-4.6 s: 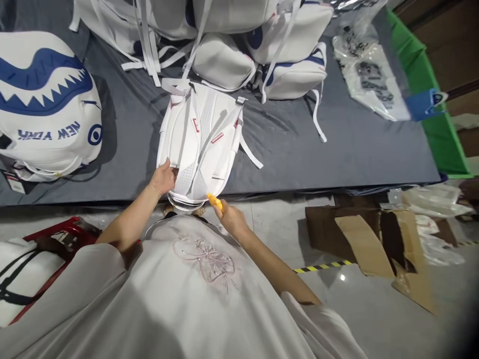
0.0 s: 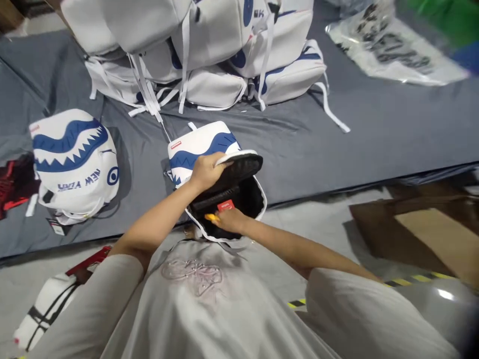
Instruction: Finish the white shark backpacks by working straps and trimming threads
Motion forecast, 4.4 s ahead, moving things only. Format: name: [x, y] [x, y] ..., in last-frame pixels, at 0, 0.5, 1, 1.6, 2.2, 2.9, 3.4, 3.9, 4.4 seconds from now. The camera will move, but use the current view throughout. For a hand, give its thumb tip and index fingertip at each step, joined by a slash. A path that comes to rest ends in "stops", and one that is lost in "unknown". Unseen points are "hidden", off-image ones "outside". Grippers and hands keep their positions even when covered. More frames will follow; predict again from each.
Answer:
white shark backpack: [213, 179] [207, 179] [212, 176] [218, 173] [224, 170] [223, 169] [222, 168] [224, 161] [217, 164]
orange air blow gun: [250, 198] [253, 180] [232, 198] [249, 207] [237, 194] [271, 213] [272, 211] [241, 177] [263, 189]
left hand: [229, 159]/[229, 162] [201, 189]/[200, 191] [210, 160]/[206, 168] [217, 156]/[211, 165] [215, 153]/[210, 161] [204, 143]/[201, 147] [205, 147]/[203, 147] [241, 194]/[241, 191] [249, 223]/[244, 221]

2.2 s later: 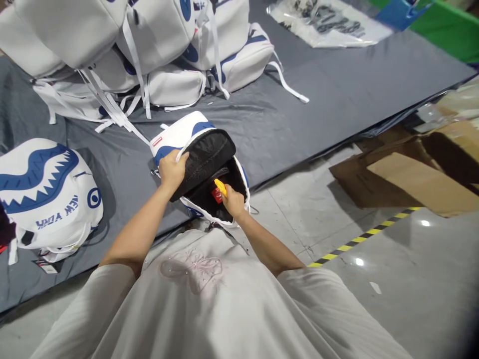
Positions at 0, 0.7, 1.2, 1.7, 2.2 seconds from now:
orange air blow gun: [221, 186] [253, 196] [253, 194] [218, 169] [238, 176]
left hand: [185, 153]/[183, 162] [176, 145]/[174, 150] [179, 149]/[177, 150] [218, 186]/[219, 183] [238, 211]/[233, 210]
right hand: [219, 192]/[224, 187] [246, 193]/[247, 204] [252, 193]/[253, 201] [218, 179]/[231, 176] [243, 180]/[259, 172]

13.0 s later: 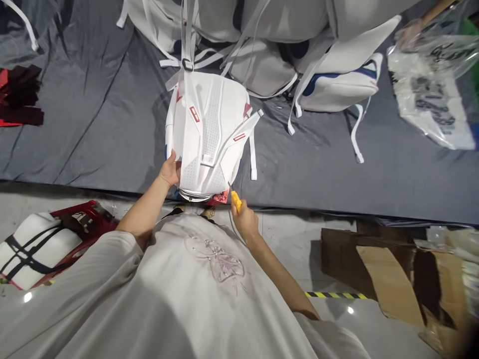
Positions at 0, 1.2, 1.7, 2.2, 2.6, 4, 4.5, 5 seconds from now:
white shark backpack: [207, 135] [215, 139] [207, 139] [200, 138] [200, 143] [246, 158] [240, 157] [234, 144]
orange air blow gun: [237, 201] hidden [236, 209] [244, 210] [247, 179] hidden [232, 184] [251, 194]
left hand: [173, 149]/[191, 152] [229, 170]/[226, 157] unknown

